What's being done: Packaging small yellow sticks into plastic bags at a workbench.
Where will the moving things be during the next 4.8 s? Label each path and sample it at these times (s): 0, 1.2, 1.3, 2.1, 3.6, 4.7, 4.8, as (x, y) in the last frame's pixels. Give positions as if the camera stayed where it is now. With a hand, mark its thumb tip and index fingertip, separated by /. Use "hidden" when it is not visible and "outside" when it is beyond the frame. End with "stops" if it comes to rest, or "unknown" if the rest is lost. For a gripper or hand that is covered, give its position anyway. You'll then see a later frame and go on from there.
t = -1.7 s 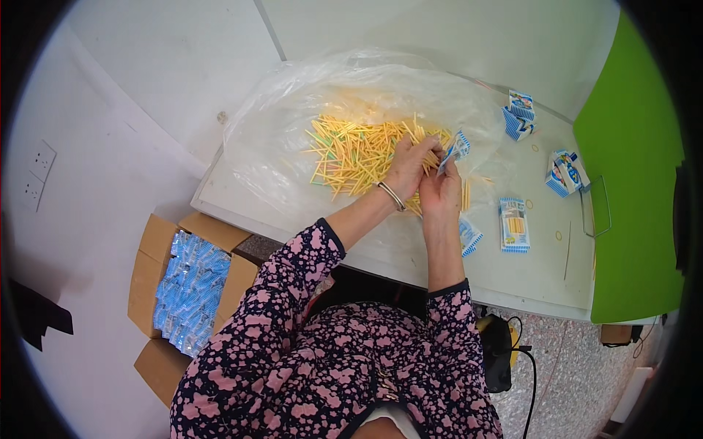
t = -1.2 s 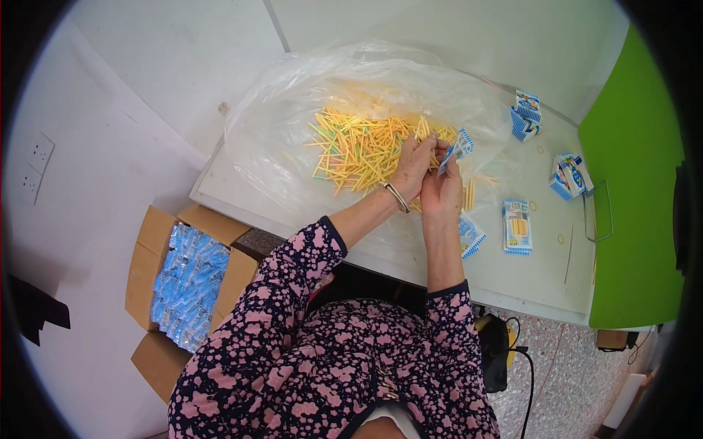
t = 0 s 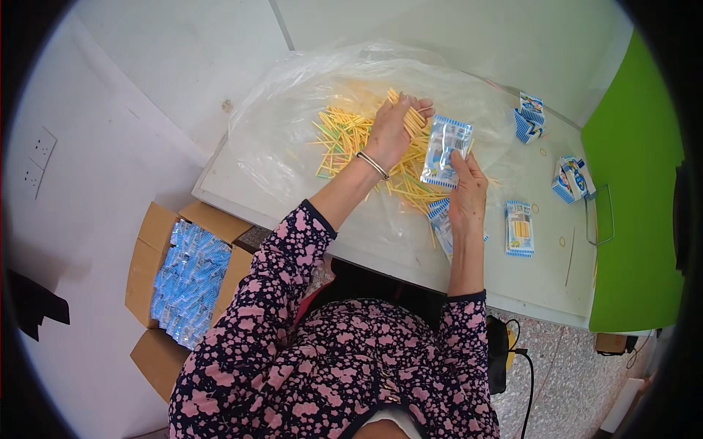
blue and white plastic packet: (446, 151) (445, 178) (446, 177) (445, 190) (465, 193) (461, 200) (462, 205)
bunch of yellow sticks: (406, 113) (443, 172) (445, 177) (444, 194) (464, 197) (460, 206) (461, 208)
single yellow stick: hidden hidden hidden hidden (431, 126) (464, 165) (467, 185)
left hand: (405, 95)/(416, 102) (452, 153)/(453, 137) (452, 156)/(453, 138) (453, 180)/(467, 158) (429, 137)/(436, 122) (466, 158)/(467, 159) (468, 172)/(466, 173)
right hand: (456, 154)/(451, 148) (455, 179)/(445, 169) (456, 179)/(446, 168) (439, 193)/(433, 190) (459, 196)/(445, 195) (451, 204)/(441, 201) (451, 204)/(441, 202)

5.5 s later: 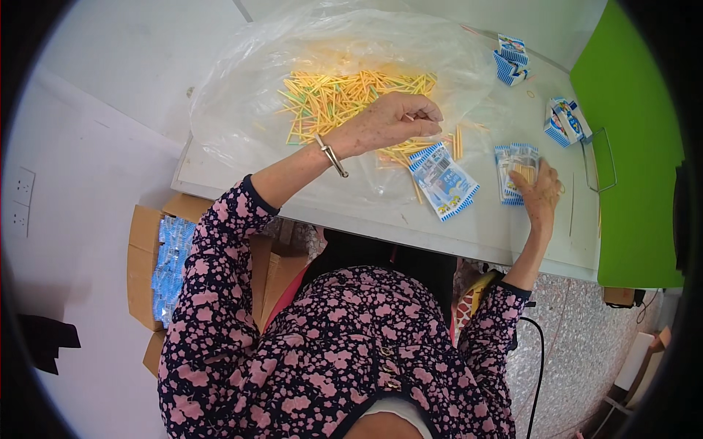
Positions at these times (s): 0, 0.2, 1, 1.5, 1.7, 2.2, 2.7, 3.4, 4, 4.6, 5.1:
blue and white plastic packet: (444, 181) (444, 181) (450, 156) (416, 174) (416, 171) (384, 174) (386, 173) (385, 174) (386, 169) (446, 101) (444, 99)
bunch of yellow sticks: hidden hidden hidden hidden hidden hidden hidden (406, 92) (404, 53) (412, 92) (412, 90)
left hand: (434, 131)/(437, 126) (433, 126)/(434, 123) (439, 148)/(434, 143) (405, 154)/(403, 149) (406, 151)/(404, 147) (413, 113)/(401, 87) (401, 118)/(396, 96) (394, 104)/(391, 91) (409, 71)/(403, 71) (425, 85)/(431, 87) (423, 83)/(430, 90)
right hand: (516, 172)/(534, 165) (468, 175)/(486, 160) (452, 158)/(450, 155) (419, 167)/(418, 167) (419, 164)/(417, 170) (397, 167)/(398, 158) (396, 169)/(398, 159) (395, 168)/(396, 161) (396, 164)/(397, 160) (442, 103)/(432, 93) (442, 99)/(432, 89)

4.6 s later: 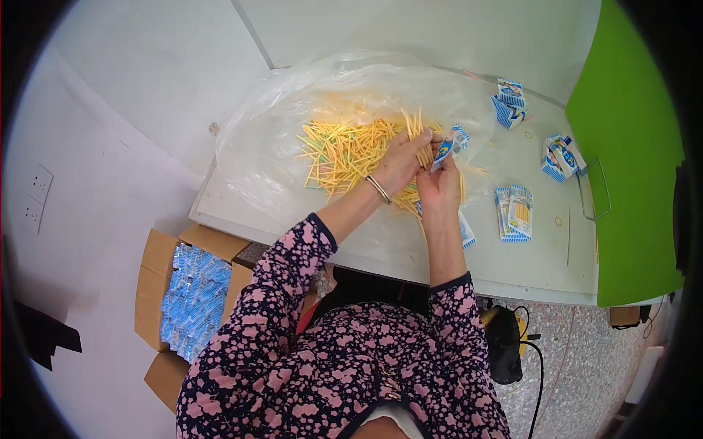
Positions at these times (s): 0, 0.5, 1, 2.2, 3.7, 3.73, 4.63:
blue and white plastic packet: (449, 147) (448, 146) (448, 141) (435, 186) (434, 198) (434, 197) (431, 175)
bunch of yellow sticks: (418, 140) (419, 138) (399, 116) (417, 129) (416, 147) (416, 147) (429, 154)
left hand: (430, 133)/(436, 135) (429, 132)/(435, 138) (409, 114)/(415, 121) (423, 106)/(434, 124) (422, 131)/(433, 142) (423, 133)/(435, 145) (431, 151)/(433, 140)
right hand: (445, 149)/(437, 140) (446, 146)/(437, 137) (449, 145)/(444, 139) (439, 191)/(431, 192) (441, 199)/(433, 208) (441, 200)/(433, 208) (440, 176)/(430, 176)

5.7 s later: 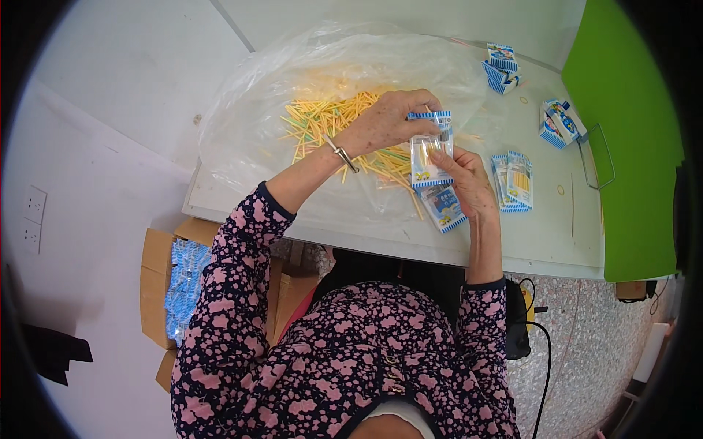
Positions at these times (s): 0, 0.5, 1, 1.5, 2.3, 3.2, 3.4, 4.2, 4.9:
blue and white plastic packet: (431, 149) (436, 154) (424, 175) (420, 181) (432, 158) (523, 171) (519, 179) stops
blue and white plastic packet: (442, 204) (442, 204) (442, 204) (442, 204) (442, 204) (442, 204) (442, 204) (447, 186) (412, 168)
bunch of yellow sticks: (432, 151) (436, 159) (426, 182) (423, 188) (435, 164) (524, 179) stops
left hand: (433, 132)/(436, 115) (429, 116)/(431, 119) (415, 152)/(410, 158) (406, 163)/(408, 166) (428, 154)/(430, 151) (451, 151)/(451, 142) (437, 146)/(437, 139) (421, 147)/(421, 141) (418, 151)/(417, 149)
right hand: (435, 154)/(427, 151) (439, 158)/(431, 159) (428, 176)/(421, 177) (426, 182)/(422, 179) (443, 167)/(433, 158) (524, 179)/(519, 172) (524, 185)/(531, 178) (465, 181)/(466, 178) (431, 165)/(429, 167)

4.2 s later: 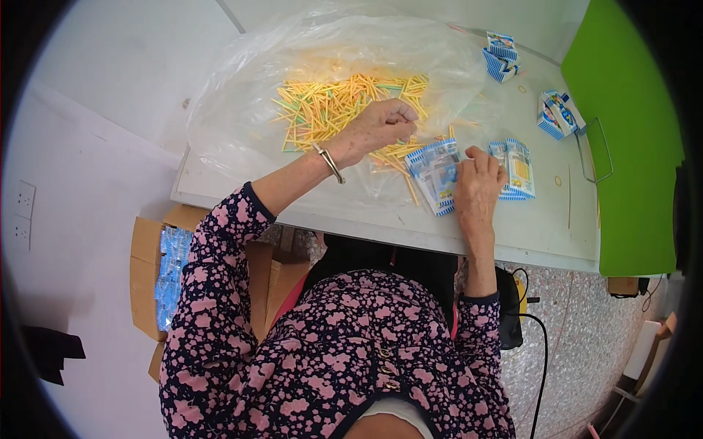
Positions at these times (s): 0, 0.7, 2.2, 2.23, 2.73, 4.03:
blue and white plastic packet: (445, 171) (407, 150) (421, 121) (422, 117) (436, 118) (445, 123)
bunch of yellow sticks: hidden hidden hidden hidden (408, 144) (371, 99)
left hand: (416, 130)/(416, 125) (413, 134)/(413, 133) (381, 162)/(385, 145) (381, 163)/(384, 145) (393, 159)/(398, 135) (375, 102)/(375, 99)
right hand: (461, 167)/(462, 164) (427, 149)/(425, 152) (437, 122)/(426, 128) (437, 120)/(426, 126) (451, 122)/(437, 121) (455, 126)/(442, 126)

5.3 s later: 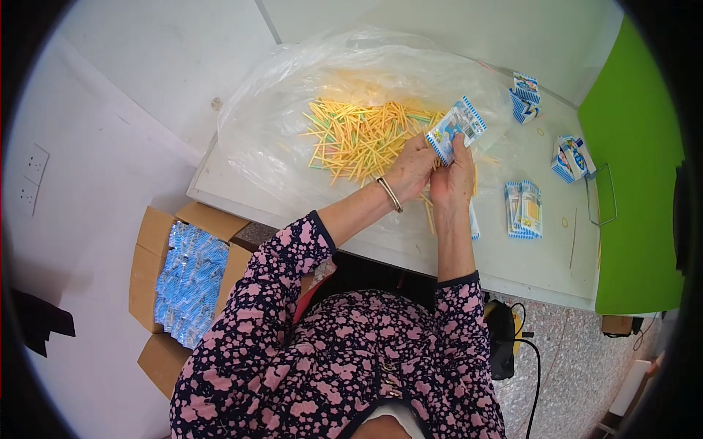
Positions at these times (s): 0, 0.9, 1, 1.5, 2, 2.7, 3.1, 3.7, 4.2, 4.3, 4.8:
blue and white plastic packet: (456, 130) (442, 177) (442, 177) (441, 185) (447, 185) (450, 180) (451, 180) (485, 179) (472, 178) (471, 180) (449, 194)
bunch of yellow sticks: (434, 156) (422, 104) (429, 112) (435, 133) (442, 141) (450, 183) (451, 189) (487, 186) (473, 187) (472, 188) (451, 201)
single yellow stick: hidden hidden hidden hidden hidden hidden hidden hidden hidden (428, 171) (454, 144)
left hand: (449, 145)/(456, 137) (432, 91)/(443, 107) (438, 98)/(450, 117) (451, 129)/(456, 146) (457, 142)/(458, 151) (449, 162)/(454, 148) (454, 165)/(465, 143) (422, 190)/(429, 182) (408, 196)/(422, 189) (402, 184)/(418, 175) (453, 139)/(451, 125)
right hand: (461, 135)/(454, 129) (451, 177)/(440, 185) (453, 177)/(440, 183) (454, 189)/(442, 191) (455, 187)/(443, 191) (460, 185)/(447, 181) (452, 191)/(443, 181) (481, 187)/(476, 176) (473, 188)/(463, 183) (472, 189)/(460, 185) (451, 201)/(442, 200)

